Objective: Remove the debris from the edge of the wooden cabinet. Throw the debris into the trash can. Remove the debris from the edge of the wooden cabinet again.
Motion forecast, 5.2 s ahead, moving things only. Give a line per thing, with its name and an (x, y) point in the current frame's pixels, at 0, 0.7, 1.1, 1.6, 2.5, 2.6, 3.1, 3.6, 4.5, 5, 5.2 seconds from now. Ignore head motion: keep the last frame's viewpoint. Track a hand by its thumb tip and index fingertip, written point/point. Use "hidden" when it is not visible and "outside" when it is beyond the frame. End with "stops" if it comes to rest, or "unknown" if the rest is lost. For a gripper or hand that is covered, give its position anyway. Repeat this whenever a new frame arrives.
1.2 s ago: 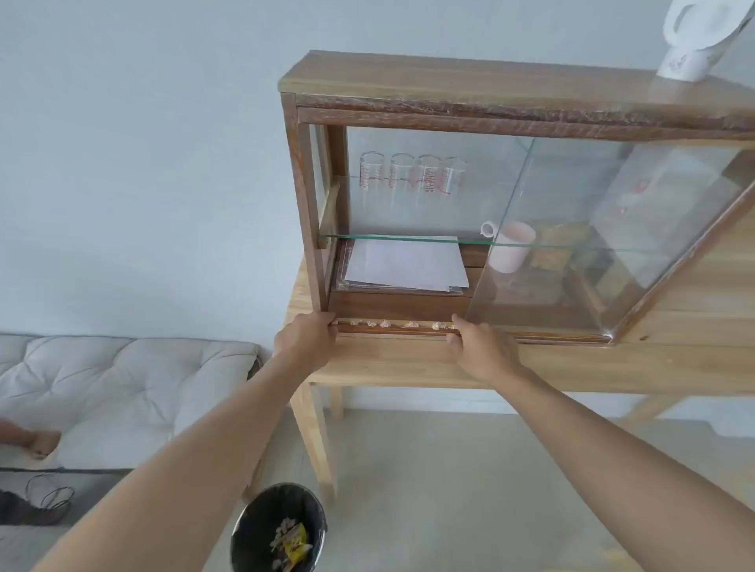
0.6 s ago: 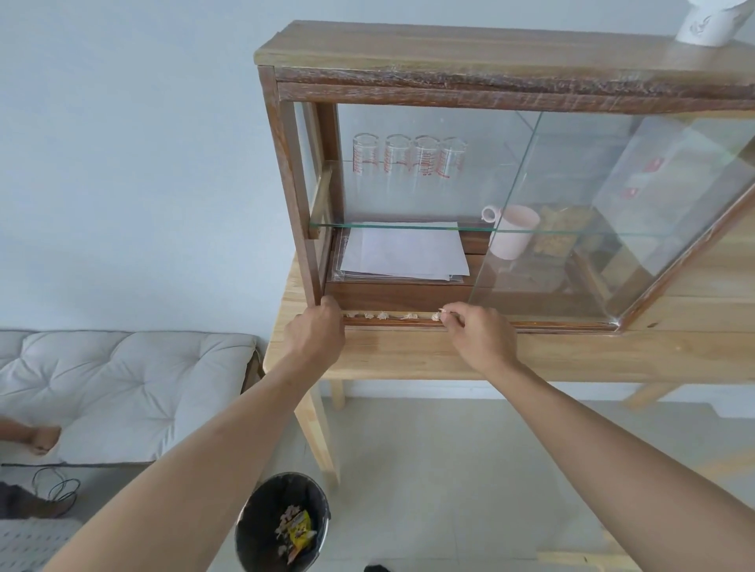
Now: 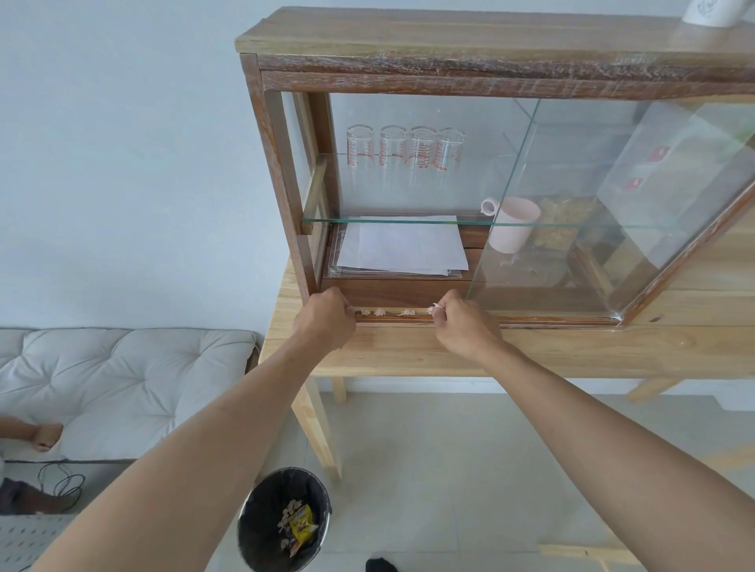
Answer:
pale debris scraps: (320, 335) (284, 366) (233, 471) (250, 518) hidden hidden hidden hidden hidden hidden hidden
pale debris scraps: (434, 308) (341, 367) (280, 461) (277, 500) hidden hidden hidden hidden hidden hidden hidden
pale debris scraps: (373, 311) (373, 311) (373, 311) (373, 311) (373, 311) (373, 311) (373, 311) (373, 311) (377, 307) (299, 367) hidden
pale debris scrap: (407, 311) (407, 311) (407, 311) (407, 311) (407, 311) (407, 311) (407, 311) (407, 311) (411, 319) (344, 382) (305, 424)
left hand: (343, 307)/(345, 314) (295, 361)/(295, 370) (229, 467)/(234, 476) (241, 527)/(248, 517) (208, 463)/(198, 442) (214, 439)/(206, 418) (327, 348)/(319, 330) (364, 309)/(365, 305) (374, 305)/(378, 310) (299, 362)/(300, 367) (262, 418)/(262, 423)
right hand: (437, 304)/(442, 310) (338, 370)/(348, 382) (277, 461)/(288, 467) (285, 510)/(283, 491) (258, 456)/(261, 435) (268, 437)/(270, 415) (394, 361)/(388, 350) (409, 318)/(407, 299) (417, 323)/(415, 326) (346, 385)/(343, 386) (306, 429)/(304, 429)

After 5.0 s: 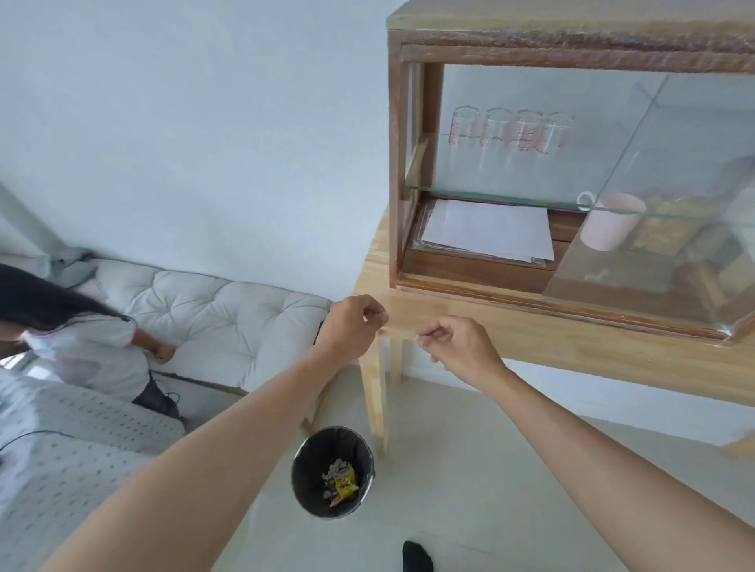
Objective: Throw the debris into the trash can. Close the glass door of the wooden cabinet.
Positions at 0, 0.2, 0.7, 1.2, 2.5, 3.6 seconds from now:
pale debris scrap: (419, 337) (378, 369) (346, 441) hidden hidden hidden
sliding glass cabinet door: (690, 206) (690, 206) (690, 206) (690, 206) (690, 206) (565, 200)
left hand: (381, 314)/(381, 318) (342, 356)/(341, 360) (321, 448)/(320, 447) (307, 455)/(300, 450) (394, 255)/(382, 222) (416, 236)/(396, 190)
right hand: (421, 340)/(418, 341) (378, 372)/(376, 372) (348, 442)/(347, 444) (341, 445)/(339, 432) (529, 250)/(524, 248) (512, 221)/(525, 149)

